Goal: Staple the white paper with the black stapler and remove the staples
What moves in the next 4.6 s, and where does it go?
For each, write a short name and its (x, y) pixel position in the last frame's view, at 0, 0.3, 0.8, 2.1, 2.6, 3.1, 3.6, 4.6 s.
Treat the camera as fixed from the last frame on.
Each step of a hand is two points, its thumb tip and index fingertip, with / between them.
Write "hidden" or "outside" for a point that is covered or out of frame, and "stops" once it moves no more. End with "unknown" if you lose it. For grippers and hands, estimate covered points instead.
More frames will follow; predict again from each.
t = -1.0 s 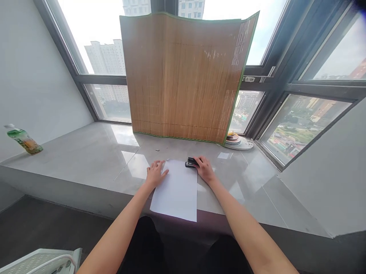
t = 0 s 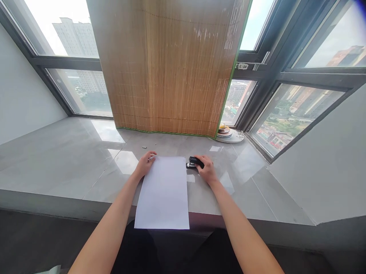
white paper: (164, 191) (174, 190) (170, 191) (173, 195) stops
left hand: (155, 157)/(156, 155) (157, 159)/(162, 161) (185, 175)/(188, 166) (185, 178)/(192, 171) stops

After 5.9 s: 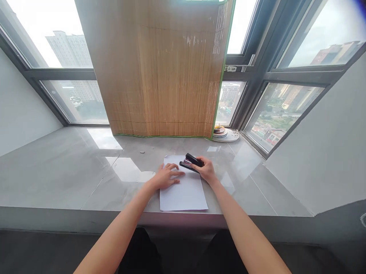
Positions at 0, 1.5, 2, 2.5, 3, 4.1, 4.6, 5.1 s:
black stapler: (192, 163) (188, 168) (188, 169) (188, 169) (188, 169) (190, 162) (186, 170) (183, 172)
left hand: (179, 182)/(184, 176) (158, 155)/(170, 157) (150, 156)/(158, 156) (159, 155)/(166, 158) (159, 155)/(168, 158) (162, 162)/(164, 156) (163, 160)/(163, 156) (179, 172)/(176, 161)
right hand: (190, 164)/(193, 162) (197, 164)/(191, 163) (198, 168)/(192, 162) (197, 168)/(190, 163) (190, 174)/(188, 165) (192, 165)/(191, 161) (187, 175)/(187, 170) (189, 167)/(185, 164)

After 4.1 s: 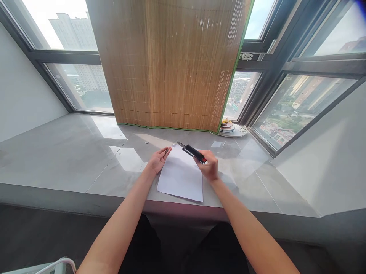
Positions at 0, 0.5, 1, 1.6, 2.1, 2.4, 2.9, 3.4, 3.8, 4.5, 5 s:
black stapler: (194, 154) (190, 161) (187, 164) (187, 163) (188, 166) stops
small strip of staples: (146, 143) (146, 143) (146, 143) (146, 143) (146, 143) (146, 143) (146, 143) (146, 143) (148, 143) (166, 153) hidden
left hand: (165, 152)/(167, 147) (167, 150)/(167, 146) (183, 162)/(180, 151) (183, 161)/(181, 150) (165, 158)/(170, 155) (165, 162)/(169, 158) (164, 164)/(169, 160) (139, 148)/(143, 145) (145, 146)/(149, 144) (167, 152)/(165, 149) (177, 164)/(176, 162)
right hand: (197, 157)/(195, 153) (191, 166)/(190, 161) (193, 159)/(189, 155) (195, 161)/(189, 155) (215, 155)/(210, 154) (216, 157)/(212, 153) (216, 157)/(212, 151) unknown

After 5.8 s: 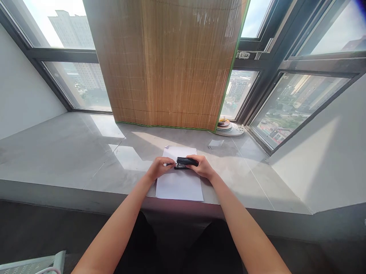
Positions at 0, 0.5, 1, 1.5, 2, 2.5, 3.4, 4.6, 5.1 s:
white paper: (180, 175) (180, 175) (180, 175) (180, 175) (180, 175) (180, 175) (180, 175) (211, 175) (212, 175)
black stapler: (186, 163) (186, 163) (186, 163) (186, 162) (186, 163) (186, 163) (190, 161) (213, 175) (213, 176)
left hand: (176, 165)/(176, 165) (174, 161)/(174, 161) (172, 158)/(173, 157) (173, 158)/(175, 155) (174, 165)/(177, 162) (172, 166)/(175, 161) (175, 166)/(176, 158) (155, 159)/(157, 158) (154, 157)/(155, 158)
right hand: (187, 165)/(185, 160) (188, 166)/(185, 159) (188, 166)/(185, 159) (188, 166)/(185, 159) (188, 166)/(185, 159) (188, 166)/(185, 159) (191, 164)/(189, 158) (216, 180)/(212, 172) (223, 148)/(222, 152)

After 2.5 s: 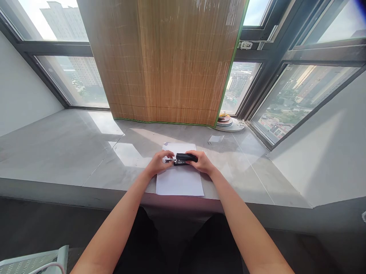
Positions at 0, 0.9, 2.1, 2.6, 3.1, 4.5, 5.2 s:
white paper: (180, 170) (180, 170) (210, 171) (211, 171) (211, 171) (193, 168) (145, 169)
black stapler: (185, 159) (190, 157) (214, 172) (176, 170) stops
left hand: (172, 162)/(174, 157) (174, 162)/(175, 154) (154, 155)/(156, 155) (153, 153)/(154, 155) (152, 153)/(151, 157) (129, 154)/(130, 149) (121, 154)/(127, 150)
right hand: (187, 162)/(184, 155) (190, 160)/(188, 154) (216, 175)/(211, 168) (223, 144)/(222, 147) (219, 149)/(219, 151) (191, 146)/(191, 140) (149, 145)/(149, 136)

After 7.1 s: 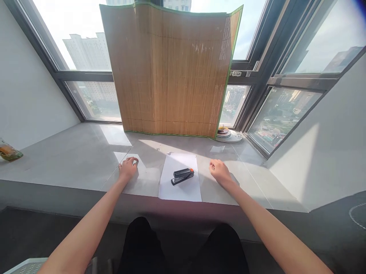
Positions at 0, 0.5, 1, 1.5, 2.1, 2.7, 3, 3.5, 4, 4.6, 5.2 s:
left hand: (133, 164)/(138, 161) (143, 167)/(138, 162) (143, 167)/(138, 162) (149, 168)/(153, 166) (172, 185)/(175, 170) (173, 184)/(175, 170) (173, 184)/(175, 170) (171, 184)/(174, 171) (172, 185)/(171, 166) (172, 186)/(171, 167) (171, 179)/(171, 165)
right hand: (211, 165)/(207, 166) (213, 168)/(212, 161) (213, 167)/(212, 161) (209, 167)/(208, 162) (190, 176)/(188, 169) (192, 172)/(189, 170) (195, 169)/(189, 170) (194, 170)/(189, 172) (195, 170)/(188, 171) (188, 178)/(186, 166) (188, 175)/(187, 170)

